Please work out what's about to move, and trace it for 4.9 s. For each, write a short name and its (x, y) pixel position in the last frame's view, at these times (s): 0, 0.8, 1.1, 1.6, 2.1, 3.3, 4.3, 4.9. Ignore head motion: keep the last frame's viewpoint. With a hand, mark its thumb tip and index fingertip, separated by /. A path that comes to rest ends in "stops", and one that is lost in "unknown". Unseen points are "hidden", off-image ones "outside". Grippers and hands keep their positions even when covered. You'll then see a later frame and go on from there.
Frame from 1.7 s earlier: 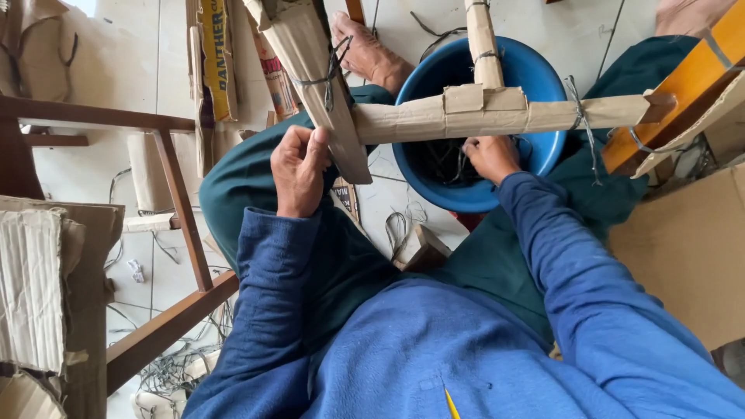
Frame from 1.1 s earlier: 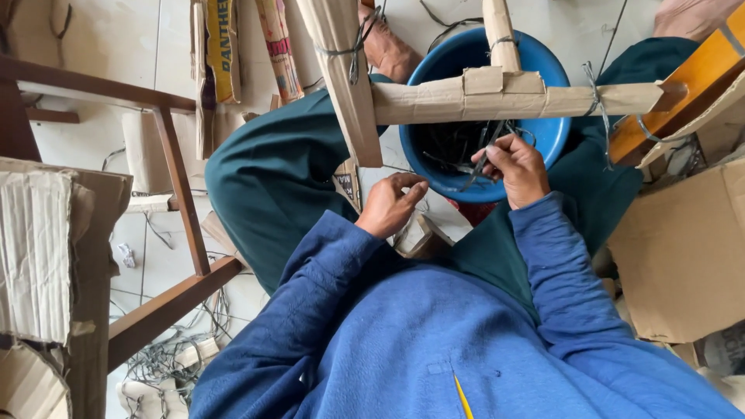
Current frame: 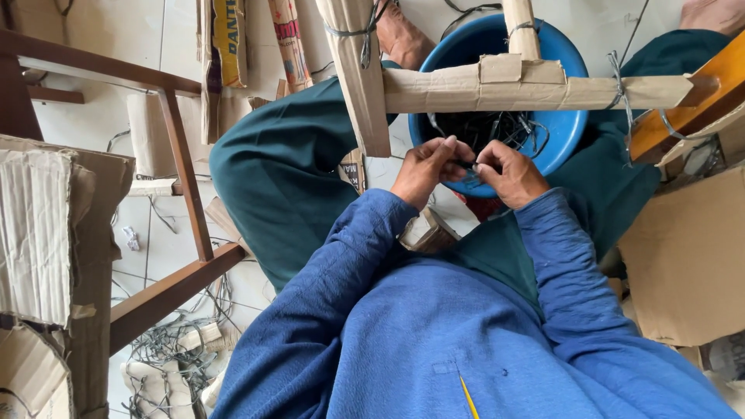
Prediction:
dark grey plastic string: (471, 170) (470, 149) (362, 177) (446, 205) (356, 154) (359, 103) (361, 83) (374, 87)
left hand: (456, 137)/(468, 148) (415, 139)/(430, 155) (337, 130)/(363, 142) (437, 199)/(437, 217) (341, 28)/(369, 39) (351, 93)/(368, 114) (350, 99)/(355, 101) (368, 89)/(368, 105)
right hand: (480, 167)/(478, 165) (532, 125)/(541, 137) (548, 130)/(558, 123) (474, 147)/(450, 144) (443, 37)/(451, 52) (403, 129)/(392, 145) (378, 85)/(376, 100) (383, 94)/(390, 99)

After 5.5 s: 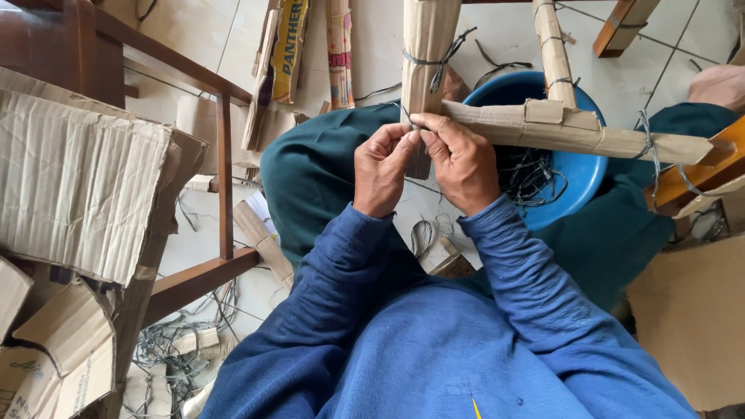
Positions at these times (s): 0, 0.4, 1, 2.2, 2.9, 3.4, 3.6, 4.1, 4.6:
dark grey plastic string: (412, 123) (419, 124) (436, 120) (426, 130) (424, 127) (425, 125) (422, 124) (431, 128) (421, 123)
left hand: (420, 132)/(422, 127) (423, 133)/(424, 142) (413, 127)/(423, 137) (437, 147)/(438, 154) (421, 133)/(422, 144) (420, 134)/(419, 134) (433, 138)/(435, 140) (432, 138)/(434, 134) (443, 142)/(436, 159)
right hand: (422, 124)/(412, 116) (432, 124)/(440, 124) (453, 127)/(460, 143) (436, 165)/(432, 174) (441, 132)/(434, 139) (449, 134)/(433, 133) (445, 140)/(433, 134) (455, 156)/(440, 156) (435, 152)/(427, 145)

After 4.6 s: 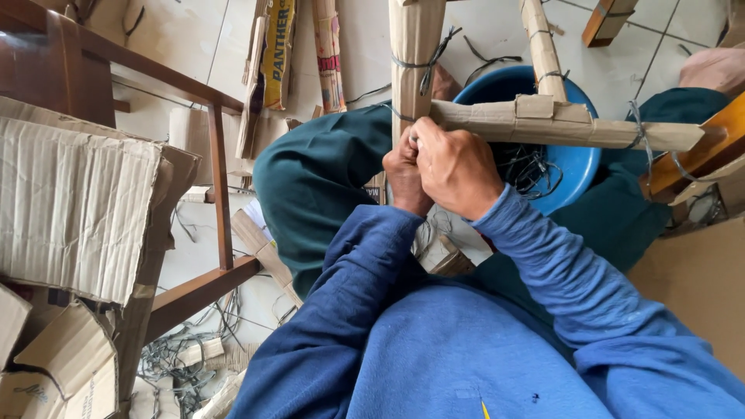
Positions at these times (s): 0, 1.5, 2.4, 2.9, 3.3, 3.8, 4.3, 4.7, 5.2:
dark grey plastic string: (407, 119) (410, 117) (416, 120) (418, 119) (419, 120) (417, 117) (416, 118) (424, 112) (423, 114)
left hand: (431, 137)/(425, 154) (423, 128)/(422, 128) (419, 128)/(420, 130) (418, 127)/(423, 131) (419, 125)/(424, 129) (418, 126)/(425, 130) (416, 128)/(420, 133) (415, 121)/(426, 110) (420, 122)/(423, 116)
right hand: (423, 147)/(414, 141) (448, 131)/(421, 117) (437, 124)/(435, 128) (431, 122)/(432, 125) (433, 118)/(440, 124) (428, 121)/(429, 125) (434, 118)/(428, 118) (437, 115)/(428, 118) (437, 110)/(429, 115)

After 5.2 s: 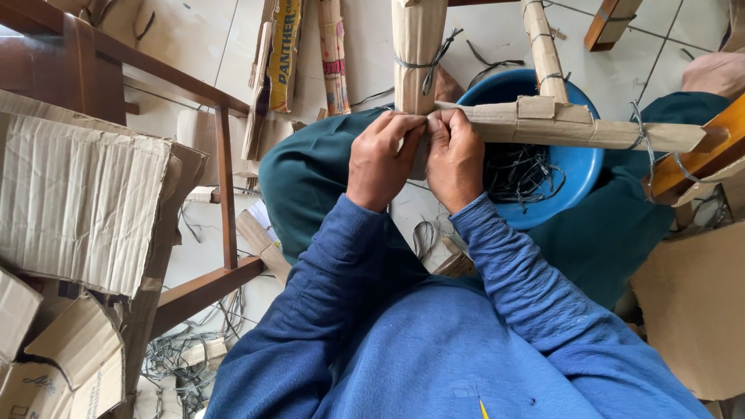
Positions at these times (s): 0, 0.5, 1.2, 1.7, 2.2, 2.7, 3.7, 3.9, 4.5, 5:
dark grey plastic string: (424, 118) (424, 120) (427, 133) (428, 137) (420, 125) stops
right hand: (438, 114)/(430, 119) (433, 116)/(424, 129) (430, 118)/(421, 110) (425, 119)/(419, 115) (435, 117)/(426, 113) (436, 127)/(438, 109) (430, 127)/(425, 126) (431, 128)/(426, 123) (432, 125)/(432, 132) (429, 122)/(423, 128)

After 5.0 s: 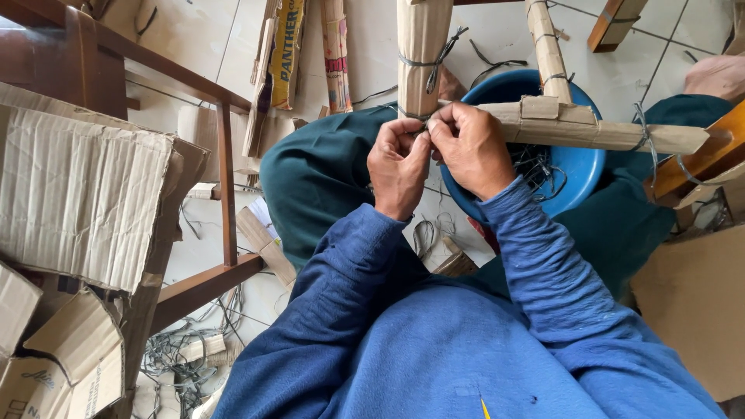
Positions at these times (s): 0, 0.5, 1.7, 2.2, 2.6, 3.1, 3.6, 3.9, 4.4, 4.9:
left hand: (425, 134)/(418, 124) (421, 132)/(411, 122) (429, 141)/(427, 137) (417, 131)/(418, 134) (414, 131)/(414, 131) (423, 142)/(424, 146) (416, 142)/(419, 146) (427, 147)/(429, 151) (422, 145)/(423, 147) (431, 128)/(432, 133)
right hand: (435, 119)/(429, 125) (433, 120)/(428, 127) (438, 126)/(433, 130) (444, 115)/(440, 118) (450, 115)/(438, 126) (439, 130)/(434, 141) (454, 136)/(445, 144) (448, 141)/(433, 137) (431, 134)/(425, 135) (430, 150)/(426, 152)

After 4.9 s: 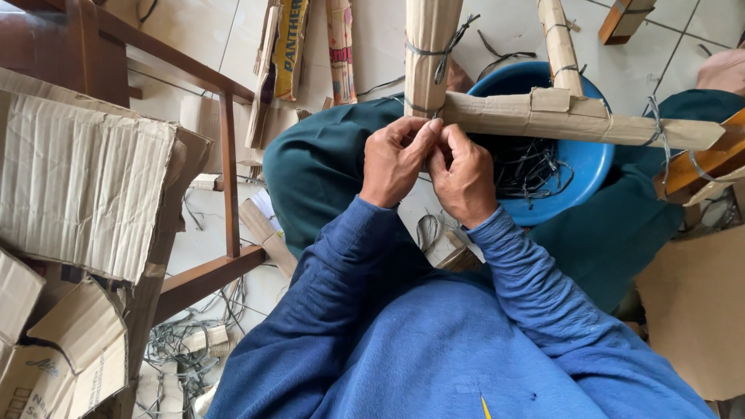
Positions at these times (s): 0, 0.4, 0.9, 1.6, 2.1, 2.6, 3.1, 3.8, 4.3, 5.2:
dark grey plastic string: (431, 114) (430, 113) (407, 104) (426, 115) (427, 114) (428, 122) (431, 118) (440, 113) (439, 120) (418, 110)
left hand: (437, 120)/(438, 126) (429, 132)/(433, 127) (426, 131)/(429, 133) (433, 133)/(433, 135) (421, 131)/(424, 129) (412, 143)/(419, 145) (422, 141)/(426, 145) (436, 129)/(440, 128) (407, 128)/(418, 133) (407, 121)/(409, 125)
right hand: (435, 144)/(432, 145) (435, 122)/(439, 129) (411, 105)/(406, 92) (451, 104)/(451, 96) (447, 102)/(453, 100) (468, 102)/(462, 105) (481, 98)/(470, 101) (469, 106)/(480, 115) (552, 89)/(531, 99) (452, 90)/(447, 95)

